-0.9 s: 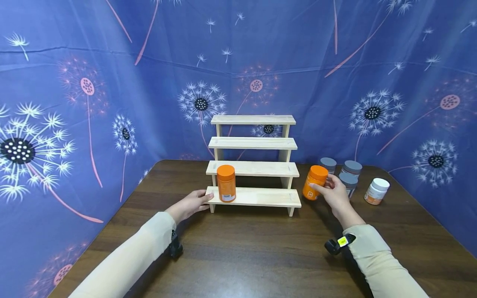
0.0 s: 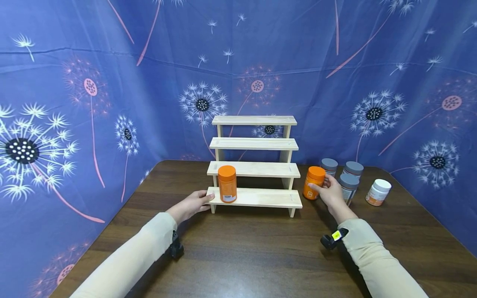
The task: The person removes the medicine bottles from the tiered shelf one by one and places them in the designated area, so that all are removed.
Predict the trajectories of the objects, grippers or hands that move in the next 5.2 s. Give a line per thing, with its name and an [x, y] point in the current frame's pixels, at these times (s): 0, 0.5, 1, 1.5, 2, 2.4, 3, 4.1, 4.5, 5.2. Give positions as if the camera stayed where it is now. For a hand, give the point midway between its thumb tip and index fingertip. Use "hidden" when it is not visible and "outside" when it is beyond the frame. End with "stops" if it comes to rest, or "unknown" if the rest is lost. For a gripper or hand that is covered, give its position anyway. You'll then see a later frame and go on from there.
right hand: [323, 179] [323, 180] [326, 177] [330, 178] [325, 172] [313, 171] [302, 173] [268, 170] [255, 172] [241, 176]

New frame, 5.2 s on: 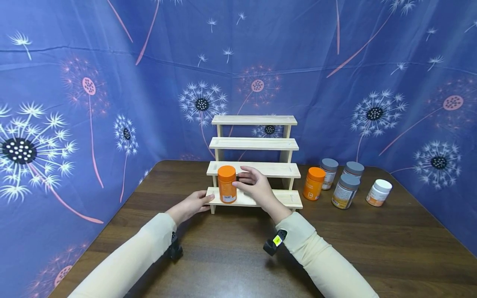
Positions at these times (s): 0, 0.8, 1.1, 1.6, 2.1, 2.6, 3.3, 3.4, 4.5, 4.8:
orange medicine bottle: [227, 184] [228, 184] [228, 184] [230, 183] [235, 184] [244, 184] [257, 188] [259, 188] [285, 191] [294, 191]
right hand: [241, 176] [231, 180] [231, 179] [233, 179] [239, 179] [248, 179] [262, 183] [264, 183] [292, 186] [301, 186]

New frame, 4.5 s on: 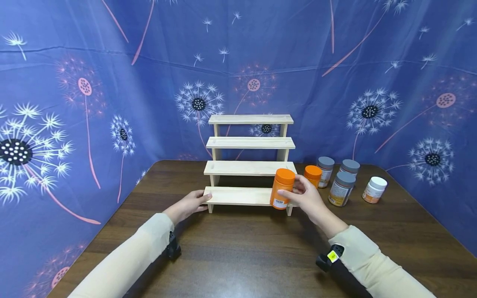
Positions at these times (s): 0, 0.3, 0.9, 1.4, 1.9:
orange medicine bottle: [282, 189] [291, 189] [302, 193] [315, 195] hidden
right hand: [289, 184] [298, 184] [311, 186] [323, 191] unknown

